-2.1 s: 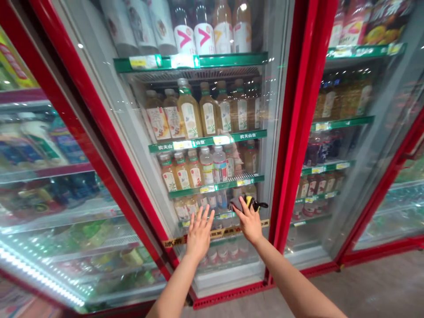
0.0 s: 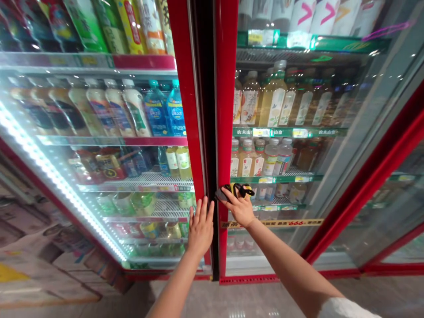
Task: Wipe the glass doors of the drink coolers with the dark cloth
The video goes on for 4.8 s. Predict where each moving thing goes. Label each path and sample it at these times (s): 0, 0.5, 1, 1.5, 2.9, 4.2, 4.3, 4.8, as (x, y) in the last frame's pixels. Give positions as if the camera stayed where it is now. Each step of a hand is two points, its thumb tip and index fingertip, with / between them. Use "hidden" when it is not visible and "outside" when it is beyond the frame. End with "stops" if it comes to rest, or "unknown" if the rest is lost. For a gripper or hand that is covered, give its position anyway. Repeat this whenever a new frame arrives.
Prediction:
dark gray and yellow cloth: (232, 192) (233, 190) (245, 199) (263, 194) (338, 178) (342, 166) (332, 161) (314, 170)
left hand: (210, 222)/(214, 203) (208, 215)/(213, 195) (216, 211)/(222, 192) (235, 210)/(246, 194) (291, 200)/(306, 185) (288, 199)/(299, 181) (286, 198)/(299, 181) (271, 199)/(283, 182)
right hand: (230, 206)/(218, 201) (229, 205)/(216, 200) (244, 207)/(232, 197) (260, 201)/(254, 190) (330, 182)/(348, 169) (327, 176)/(331, 158) (320, 174)/(323, 156) (308, 182)/(306, 167)

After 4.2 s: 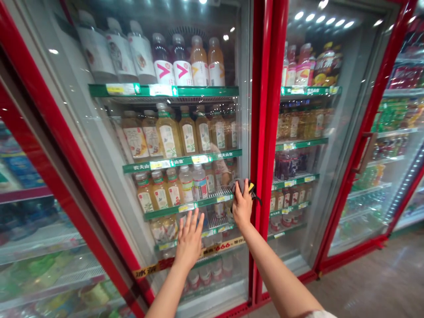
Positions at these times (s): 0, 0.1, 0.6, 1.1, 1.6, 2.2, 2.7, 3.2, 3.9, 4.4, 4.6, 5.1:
dark gray and yellow cloth: (243, 190) (234, 187) (222, 198) (207, 213) (193, 225) (169, 231) (143, 222) (131, 223) (122, 214) (138, 228) (158, 197) (186, 204)
left hand: (197, 235)/(204, 214) (194, 235)/(203, 214) (180, 239)/(189, 219) (162, 250)/(173, 228) (134, 266)/(148, 240) (115, 277)/(127, 249) (95, 278)/(102, 249) (83, 263)/(85, 234) (72, 261)/(69, 232) (85, 253)/(83, 228) (100, 247)/(93, 224) (131, 242)/(126, 222)
right hand: (235, 201)/(232, 184) (228, 200)/(224, 185) (219, 210)/(214, 197) (201, 223)/(195, 210) (186, 236)/(176, 224) (164, 245)/(151, 233) (143, 242)/(128, 233) (119, 248)/(105, 242) (117, 229)/(99, 228) (138, 240)/(124, 236) (155, 216)/(142, 203) (178, 220)/(171, 207)

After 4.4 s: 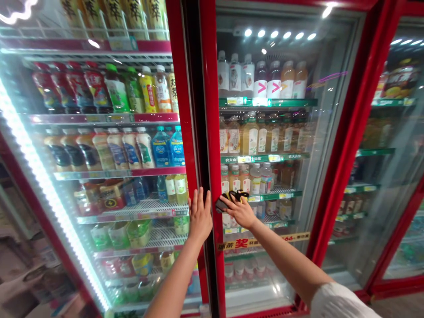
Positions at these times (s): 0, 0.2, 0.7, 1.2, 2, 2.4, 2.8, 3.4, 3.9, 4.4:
dark gray and yellow cloth: (230, 201) (247, 178) (264, 188) (282, 194) (299, 181) (312, 184) (314, 179) (309, 164) (300, 171) (300, 180)
left hand: (206, 210)/(210, 190) (215, 207)/(217, 188) (232, 209)/(235, 191) (248, 208)/(253, 191) (274, 208)/(279, 192) (285, 205)/(291, 189) (288, 200)/(295, 184) (285, 196)/(294, 181) (277, 200)/(284, 183) (272, 205)/(276, 187)
right hand: (232, 209)/(220, 205) (244, 192)/(234, 181) (258, 199)/(251, 189) (275, 201)/(270, 191) (296, 191)/(289, 182) (308, 192)/(305, 178) (309, 185)/(309, 171) (304, 176)/(303, 161) (297, 182)/(290, 171) (299, 189)/(287, 179)

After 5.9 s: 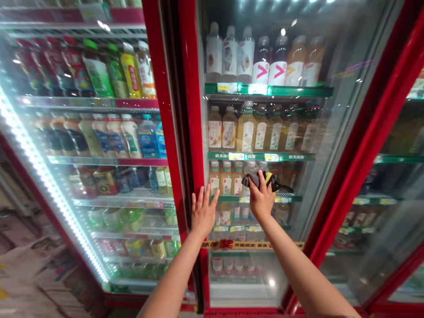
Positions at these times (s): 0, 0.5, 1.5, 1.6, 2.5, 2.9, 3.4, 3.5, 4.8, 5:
dark gray and yellow cloth: (261, 181) (230, 175) (205, 162) (203, 174) (224, 170) (235, 172) (260, 168) (252, 170) (314, 157) (323, 158)
left hand: (212, 207)/(219, 190) (196, 212)/(204, 195) (184, 203)/(184, 183) (187, 201)/(185, 183) (235, 182)/(228, 162) (239, 184)/(244, 168) (267, 184)/(270, 166) (262, 183)/(268, 167) (313, 172)/(329, 162) (318, 171)/(334, 163)
right hand: (251, 190)/(245, 178) (225, 186)/(218, 173) (204, 176)/(190, 170) (204, 183)/(189, 175) (253, 187)/(244, 182) (285, 188)/(279, 179) (301, 191)/(300, 175) (307, 192)/(304, 176) (340, 189)/(334, 173) (344, 183)/(335, 169)

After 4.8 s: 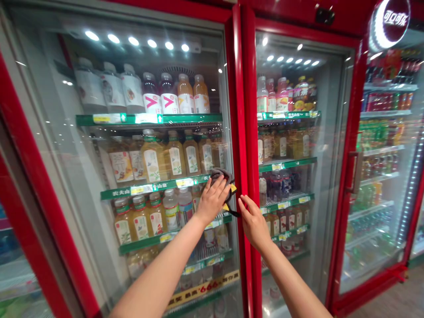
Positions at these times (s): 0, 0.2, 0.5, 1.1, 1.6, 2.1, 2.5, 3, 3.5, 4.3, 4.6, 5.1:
dark gray and yellow cloth: (221, 183) (229, 183) (227, 183) (221, 171) (186, 166) (149, 176) (138, 185) (100, 196) (66, 222) (52, 195) (48, 188) (76, 181)
left hand: (224, 199)/(232, 186) (228, 197)/(238, 186) (228, 196)/(237, 184) (223, 190)/(228, 174) (196, 187)/(195, 168) (168, 192)/(159, 174) (151, 202)/(148, 183) (126, 212)/(111, 193) (99, 233)/(72, 216) (74, 213)/(62, 192) (75, 202)/(62, 182) (102, 196)/(90, 176)
right hand: (246, 213)/(236, 198) (248, 206)/(238, 193) (249, 199)/(240, 186) (247, 193)/(238, 179) (230, 197)/(218, 185) (212, 204)/(199, 192) (188, 209)/(173, 197) (161, 219)/(145, 206) (133, 232)/(115, 220) (86, 208)/(75, 202) (101, 208)/(88, 203) (145, 203)/(132, 200)

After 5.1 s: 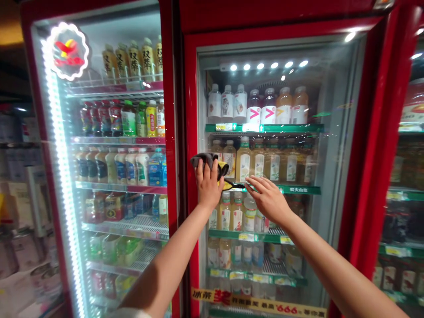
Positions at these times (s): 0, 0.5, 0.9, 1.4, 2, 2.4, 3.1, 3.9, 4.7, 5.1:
dark gray and yellow cloth: (209, 165) (226, 159) (237, 167) (258, 163) (294, 159) (330, 173) (331, 170) (293, 148) (272, 151) (259, 170)
left hand: (221, 179)/(218, 163) (239, 174)/(237, 157) (248, 182)/(250, 165) (268, 179)/(271, 162) (299, 185)/(308, 166) (322, 196)/(344, 182) (326, 191)/(345, 177) (304, 170)/(309, 151) (276, 171)/(281, 152) (261, 186)/(266, 168)
right hand: (254, 193)/(243, 188) (278, 196)/(267, 189) (293, 197)/(282, 187) (316, 199)/(302, 189) (338, 202)/(321, 194) (364, 205)/(346, 191) (372, 187)/(354, 174) (356, 188)/(339, 176) (314, 181)/(298, 169) (299, 189)/(287, 179)

